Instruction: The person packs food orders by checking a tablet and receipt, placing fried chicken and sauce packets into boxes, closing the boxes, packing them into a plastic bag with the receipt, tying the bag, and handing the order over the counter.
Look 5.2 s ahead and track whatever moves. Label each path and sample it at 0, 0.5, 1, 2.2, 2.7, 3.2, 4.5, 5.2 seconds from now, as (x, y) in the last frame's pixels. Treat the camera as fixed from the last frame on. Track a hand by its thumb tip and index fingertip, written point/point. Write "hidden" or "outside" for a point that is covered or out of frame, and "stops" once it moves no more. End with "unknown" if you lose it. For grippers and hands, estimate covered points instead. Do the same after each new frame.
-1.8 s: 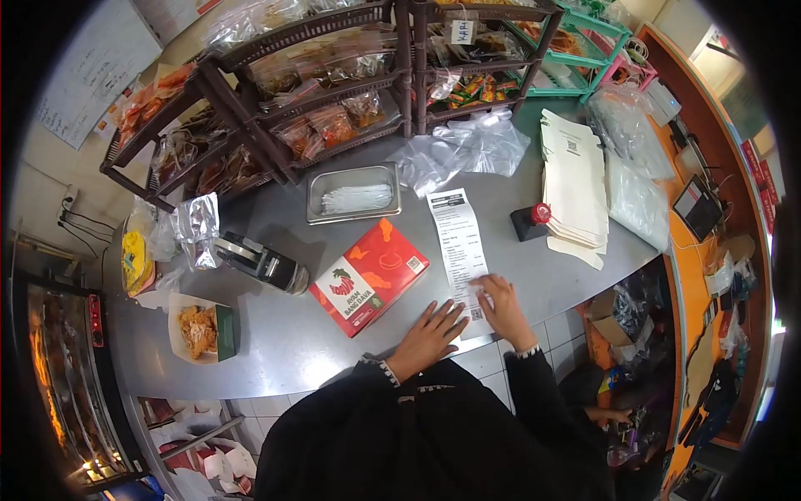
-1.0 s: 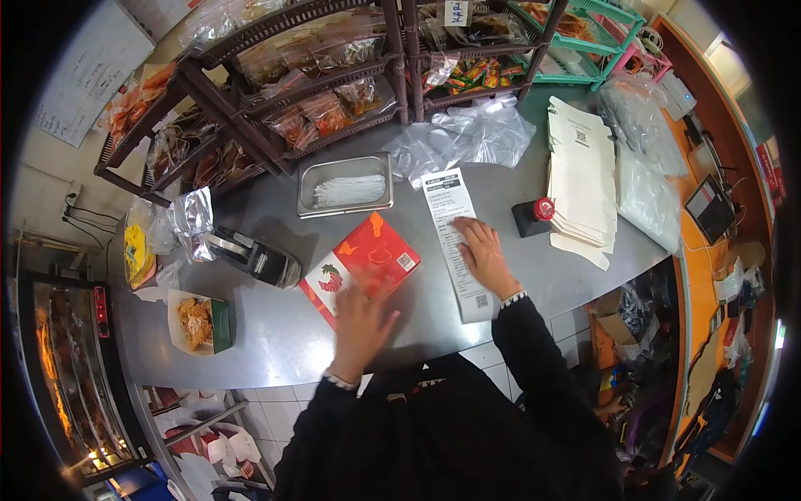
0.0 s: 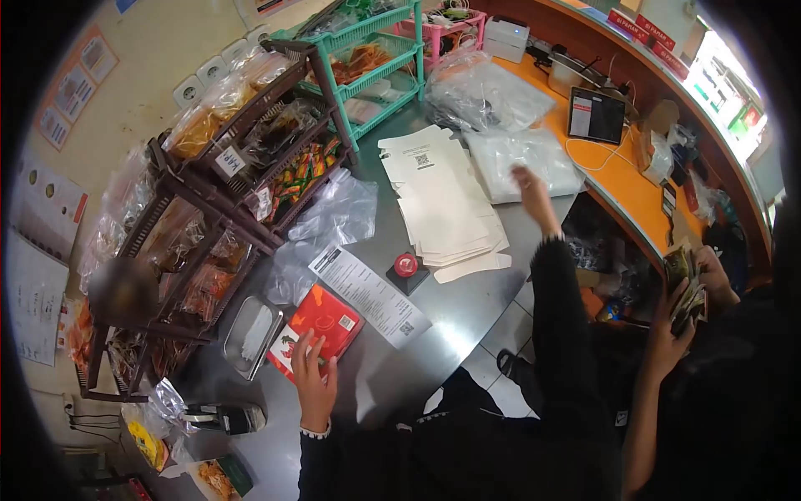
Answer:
white paper receipt: (370, 296) (370, 296) (370, 296) (370, 296) (370, 296) (370, 296) (356, 308) (371, 327)
red takeaway box of fried chicken: (220, 477) (220, 477) (220, 477) (247, 476) (318, 420) (313, 416) (313, 416) (315, 423)
dark sauce packets: hidden hidden (376, 128) (376, 128) (376, 128) (308, 404) (355, 374) (355, 374)
left hand: (332, 361)/(323, 338) (344, 370)/(346, 357) (397, 362)/(402, 350) (271, 462)/(269, 465) (377, 418)/(368, 406) (339, 449)/(334, 439) (254, 384)/(244, 361) (334, 457)/(305, 417)
right hand: (521, 182)/(514, 174) (550, 110)/(545, 103) (429, 176)/(424, 173) (259, 430)/(254, 420) (297, 444)/(282, 433) (339, 329)/(314, 319) (354, 307)/(335, 292) (355, 449)/(322, 425)

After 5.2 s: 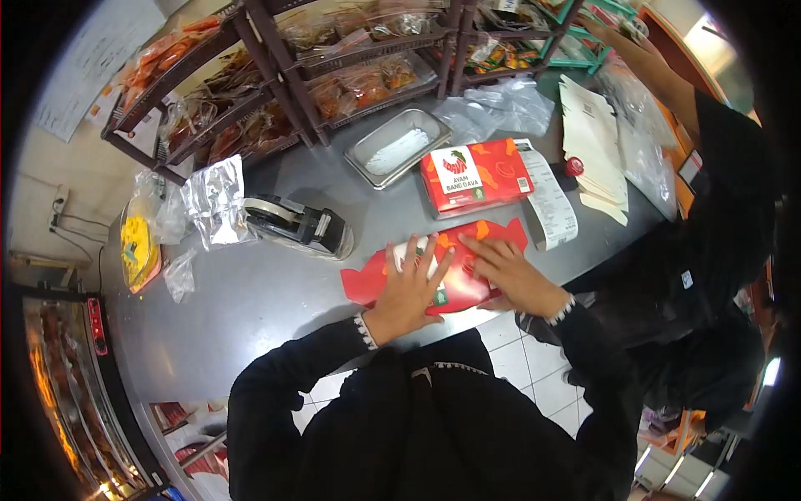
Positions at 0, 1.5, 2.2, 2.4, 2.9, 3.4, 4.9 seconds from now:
red takeaway box of fried chicken: (438, 269) (424, 275) (390, 285) (388, 284) (395, 293) (387, 301) (305, 326)
left hand: (439, 319)/(451, 251) (423, 326)/(425, 258) (311, 259)/(320, 242) (339, 257)/(320, 244) (335, 319)/(324, 279) (381, 348)/(387, 304) (330, 354)/(324, 326)
right hand: (483, 311)/(470, 266) (472, 308)/(460, 259) (450, 237)/(430, 213) (422, 230)/(443, 200) (455, 289)/(447, 251) (439, 348)/(434, 278) (352, 219)/(359, 223)

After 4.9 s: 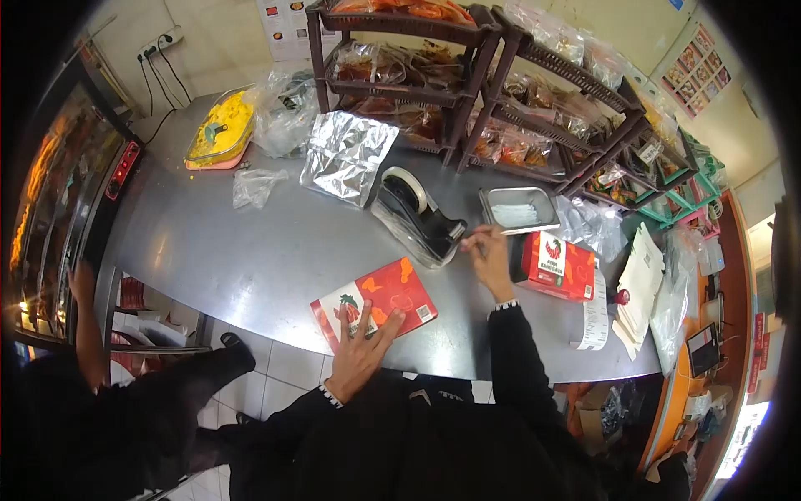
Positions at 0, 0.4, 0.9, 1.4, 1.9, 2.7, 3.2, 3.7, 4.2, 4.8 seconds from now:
red takeaway box of fried chicken: (373, 307) (376, 304) (387, 295) (505, 335) (516, 314) stops
clear plastic carrier bag: hidden hidden hidden hidden (695, 308) (755, 336) (730, 327) (703, 363) (704, 321) (682, 356)
left hand: (380, 344)/(400, 317) (398, 336)/(396, 304) (387, 343)/(382, 284) (479, 366)/(514, 326) (662, 334)/(669, 322) (700, 337)/(704, 309) (711, 314)/(711, 319) (712, 344)/(714, 331) (707, 315)/(705, 303) (684, 358)/(688, 348)
right hand: (467, 245)/(468, 252) (405, 329)/(411, 295) (430, 321)/(434, 292) (649, 338)/(654, 330) (707, 305)/(707, 305) (770, 325)/(769, 327) (746, 354)/(744, 355) (726, 334)/(724, 334) (692, 348)/(711, 340) (680, 368)/(695, 353)

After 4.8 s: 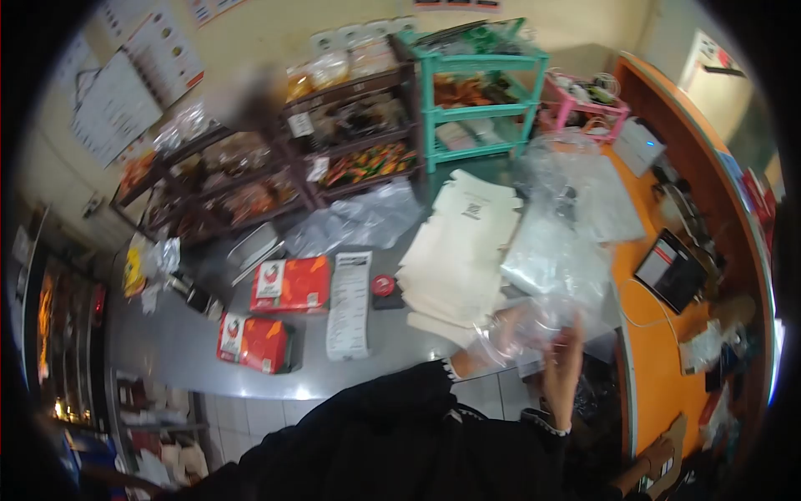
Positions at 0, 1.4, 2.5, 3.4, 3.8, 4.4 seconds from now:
white paper receipt: (349, 304) (349, 304) (349, 304) (349, 304) (349, 304) (339, 341)
red takeaway box of fried chicken: (254, 342) (254, 342) (249, 342) (186, 318) (205, 369) (188, 348)
clear plastic carrier bag: (532, 332) (223, 403) (184, 407) (159, 358) (146, 353) (172, 335)
left hand: (536, 334)/(542, 313) (175, 368)/(166, 373) (145, 389)/(146, 387) (132, 343)/(140, 335) (115, 346)/(119, 332) (118, 317)/(128, 296)
right hand: (541, 351)/(573, 315) (356, 452)/(391, 452) (226, 361)/(211, 325) (130, 348)/(153, 283) (193, 382)/(164, 359) (299, 351)/(295, 330)

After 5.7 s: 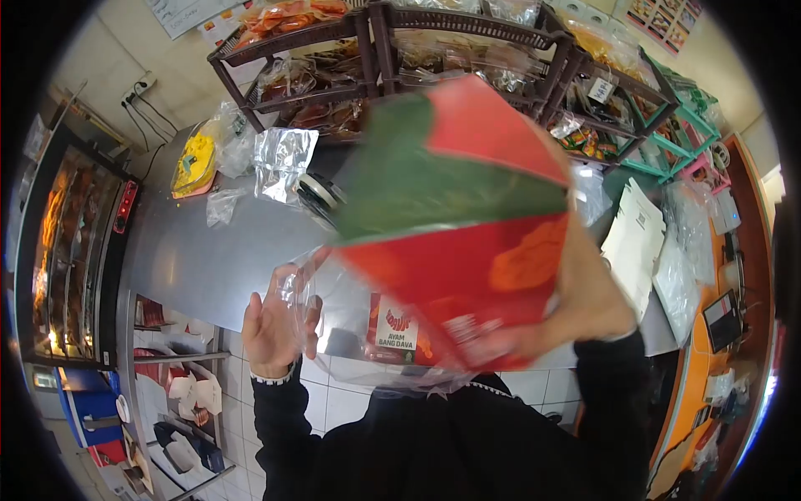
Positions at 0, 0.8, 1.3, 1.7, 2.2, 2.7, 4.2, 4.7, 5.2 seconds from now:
white paper receipt: hidden (569, 194) (549, 193) (366, 116) (453, 268) (508, 268) (490, 257) stops
red takeaway box: (457, 225) (433, 316) (466, 277) (456, 277) (460, 293) (474, 262) (413, 290) stops
clear plastic carrier bag: (357, 326) (452, 300) (488, 259) (473, 267) (474, 272) (516, 253) (539, 214) (539, 214) (472, 247)
small clear plastic glove: hidden hidden hidden hidden hidden hidden (617, 196) (616, 204) (353, 199)
left hand: (243, 295)/(282, 269) (259, 262)/(322, 208) (295, 244)/(337, 197) (279, 225)/(322, 188) (370, 213)/(396, 173) (327, 183)/(337, 150) (617, 206)/(606, 189) (641, 262)/(638, 211) (345, 209)/(323, 179)
right hand: (467, 345)/(494, 135) (581, 373)/(577, 349) (556, 207)/(572, 194) (489, 205)/(453, 179) (492, 270)/(483, 246) (644, 252)/(630, 230) (629, 187)/(623, 181) (640, 219)/(640, 209) (386, 266)/(378, 251)

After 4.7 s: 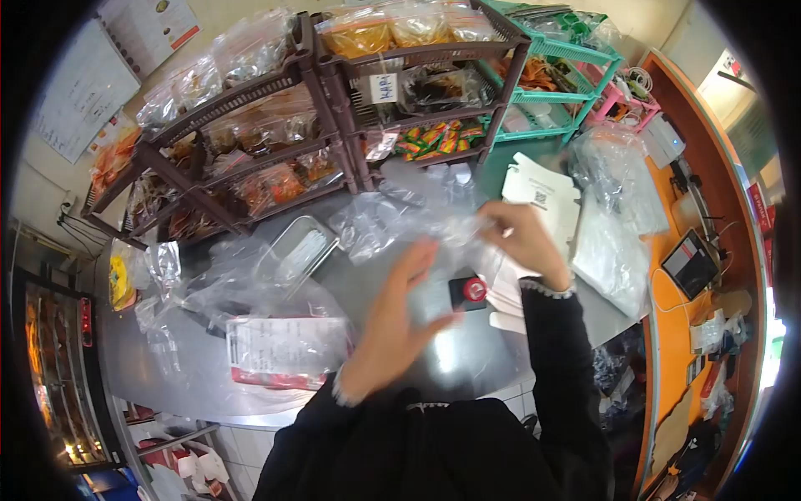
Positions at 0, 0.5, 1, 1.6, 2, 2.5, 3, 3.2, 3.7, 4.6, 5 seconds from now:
white paper receipt: (287, 344) (287, 344) (282, 361) (276, 379) (253, 357) (285, 366) hidden hidden hidden (259, 387) (366, 363)
red takeaway box: (285, 359) (285, 359) (285, 359) (294, 368) (288, 360) (308, 354) (311, 339) (322, 344) (308, 356) (285, 378) (379, 365)
clear plastic carrier bag: (250, 326) (275, 335) (265, 316) (247, 365) (218, 372) (267, 345) (261, 353) (266, 366) (342, 412) (228, 392) (325, 376)
small clear plastic glove: (441, 225) (165, 335) hidden hidden hidden hidden hidden hidden hidden hidden hidden
left hand: (449, 319)/(424, 254) (157, 348)/(142, 329) (144, 367)/(139, 344) (133, 357)/(138, 309) (169, 401)/(148, 318) (261, 350)/(241, 312) (274, 376)/(268, 332) (290, 404)/(312, 371) (323, 440)/(342, 436) (209, 376)/(222, 387) (305, 389)/(311, 364)
right hand: (485, 231)/(482, 217) (209, 372)/(199, 363) (216, 364)/(221, 353) (241, 366)/(245, 347) (331, 463)/(316, 372) (268, 366)/(286, 307) (264, 379)/(255, 362) (267, 394)/(250, 374) (257, 366)/(262, 370) (304, 251)/(302, 250) (282, 237)/(286, 237)

